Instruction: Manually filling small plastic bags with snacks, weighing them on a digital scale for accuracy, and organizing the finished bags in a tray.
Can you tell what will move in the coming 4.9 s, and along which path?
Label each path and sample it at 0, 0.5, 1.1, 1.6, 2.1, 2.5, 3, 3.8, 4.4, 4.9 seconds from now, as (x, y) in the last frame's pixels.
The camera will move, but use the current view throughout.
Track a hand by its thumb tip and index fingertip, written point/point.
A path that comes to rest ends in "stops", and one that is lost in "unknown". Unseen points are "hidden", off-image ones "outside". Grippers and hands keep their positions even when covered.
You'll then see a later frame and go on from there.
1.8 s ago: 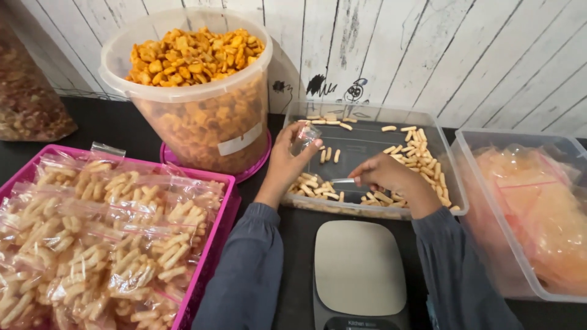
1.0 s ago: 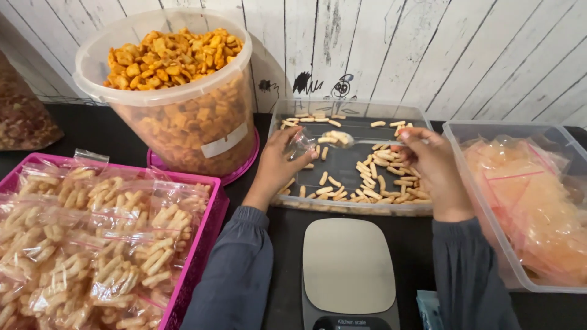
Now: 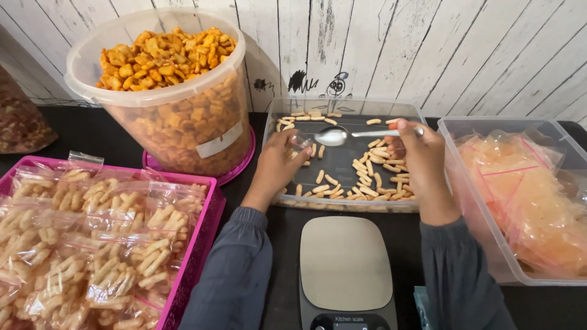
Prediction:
metal spoon: (365, 135) (352, 162) (345, 175) (377, 142) (358, 135) (372, 158) (362, 174) (371, 138) (385, 142) (364, 176)
small clear zip bag: (298, 147) (301, 147) (299, 146) (303, 153) (304, 153) (301, 149) (301, 148) (309, 156) (305, 151) (306, 152)
left hand: (312, 154)/(297, 133) (314, 158)/(298, 131) (311, 153)/(298, 130) (316, 166)/(305, 134) (317, 165)/(305, 135) (313, 156)/(296, 132) (314, 157)/(297, 133) (319, 171)/(312, 140) (314, 162)/(304, 134) (315, 163)/(304, 135)
right hand: (402, 122)/(395, 126) (379, 150)/(375, 152) (369, 157)/(362, 161) (419, 125)/(407, 130) (392, 127)/(384, 126) (403, 142)/(396, 145) (384, 153)/(385, 161) (410, 126)/(400, 131) (419, 130)/(412, 133) (383, 155)/(383, 161)

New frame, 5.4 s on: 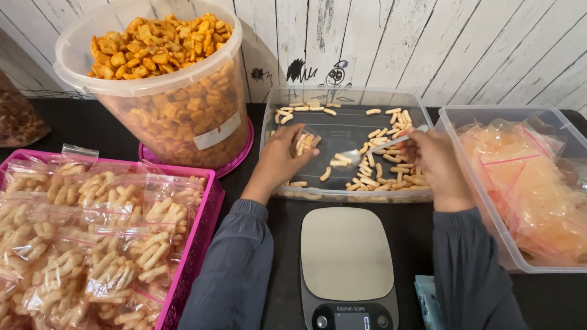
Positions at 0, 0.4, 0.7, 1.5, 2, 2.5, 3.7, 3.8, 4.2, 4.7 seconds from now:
metal spoon: (378, 148) (362, 130) (379, 125) hidden hidden hidden (347, 176) stops
small clear zip bag: (305, 143) (311, 148) (307, 145) (349, 168) (355, 197) (360, 212) (351, 231) (351, 229) (345, 232) (342, 229)
left hand: (316, 154)/(304, 126) (320, 164)/(310, 131) (317, 158)/(307, 127) (369, 176)/(348, 151) (355, 177)/(352, 173) (363, 195)/(360, 188) (345, 213)/(346, 210) (342, 214)/(343, 210) (332, 225)/(334, 212) (276, 197)/(277, 193)
right hand: (411, 127)/(410, 136) (399, 114)/(393, 125) (416, 116)/(409, 125) (338, 200)/(339, 165) (364, 189)/(352, 173) (366, 187)/(364, 184) (354, 207)/(355, 205) (356, 206)/(357, 206) (357, 207)/(355, 207) (405, 195)/(400, 198)

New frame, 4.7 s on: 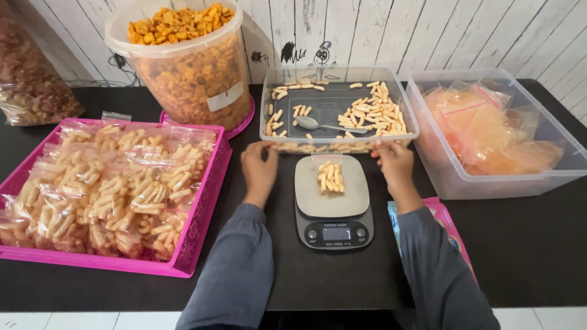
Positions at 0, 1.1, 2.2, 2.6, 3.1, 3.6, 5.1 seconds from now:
small clear zip bag: (330, 177) (330, 177) (345, 160) (351, 151) (356, 143) (350, 141) (104, 170)
left hand: (273, 148)/(273, 144) (269, 148)/(270, 147) (342, 145)/(343, 130) (352, 138)/(354, 132) (341, 131)/(342, 125) (341, 132)/(338, 120) (75, 150)/(83, 148)
right hand: (378, 142)/(375, 147) (377, 149)/(374, 150) (357, 140)/(358, 137) (357, 131)/(359, 128) (368, 123)/(372, 121) (365, 118)/(367, 117) (125, 159)/(127, 160)

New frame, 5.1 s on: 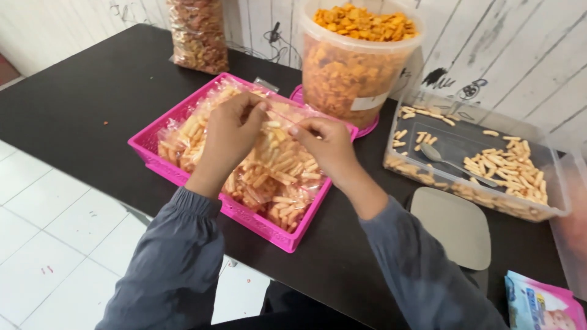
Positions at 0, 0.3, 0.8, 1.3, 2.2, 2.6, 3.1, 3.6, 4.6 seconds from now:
small clear zip bag: (275, 131) (244, 146) (244, 147) hidden hidden hidden hidden hidden hidden
small clear zip bag: hidden hidden hidden hidden hidden hidden outside outside (559, 173)
left hand: (265, 106)/(268, 107) (231, 123)/(230, 125) (218, 139)/(227, 120) (299, 113)/(305, 100) outside outside outside outside (526, 161)/(557, 142)
right hand: (292, 128)/(291, 129) (253, 141)/(257, 143) (254, 151)/(261, 138) (347, 133)/(351, 120) outside outside outside outside outside/(581, 185)

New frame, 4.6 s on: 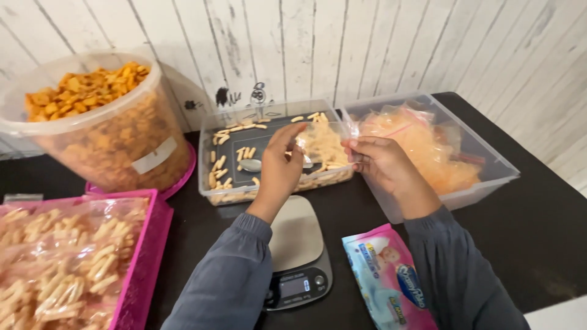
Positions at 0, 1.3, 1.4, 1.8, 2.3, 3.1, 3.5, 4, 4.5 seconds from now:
metal spoon: (268, 167) (268, 167) (268, 167) (268, 167) (268, 167) (283, 170) (274, 162) (328, 121) (283, 161)
small clear zip bag: (325, 145) (272, 143) (272, 140) (263, 134) (263, 144) (238, 145) (230, 145) stops
left hand: (296, 148)/(305, 124) (268, 154)/(269, 151) (261, 153)/(260, 153) (261, 141)/(245, 130) (258, 142)/(233, 121) (253, 157)/(231, 126) (244, 155)/(222, 136) (244, 154)/(223, 136) (241, 151)/(220, 134)
right hand: (350, 142)/(346, 143) (269, 148)/(277, 150) (273, 146)/(278, 148) (275, 140)/(274, 135) (282, 144)/(283, 137) (299, 172)/(307, 166) (299, 158)/(297, 157) (332, 118)/(332, 115) (300, 137)/(300, 141)

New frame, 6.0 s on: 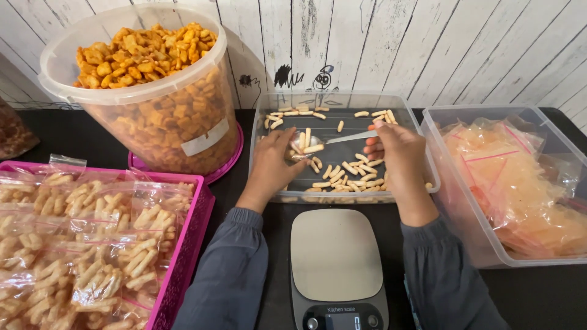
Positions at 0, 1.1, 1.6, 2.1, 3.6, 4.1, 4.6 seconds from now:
metal spoon: (339, 139) (327, 157) (340, 157) (353, 130) (349, 160) (333, 172) hidden
small clear zip bag: (297, 149) (279, 133) (278, 131) (294, 145) (290, 137) (311, 144) (332, 163)
left hand: (306, 166)/(295, 130) (290, 132)/(270, 113) (293, 138)/(267, 112) (308, 159)/(292, 124) (306, 142)/(279, 105) (333, 152)/(299, 110) (332, 148)/(331, 128)
right hand: (379, 123)/(372, 128) (347, 149)/(343, 150) (375, 135)/(369, 142) (404, 113)/(392, 120) (383, 141)/(376, 148) (328, 153)/(333, 126) (341, 153)/(335, 141)

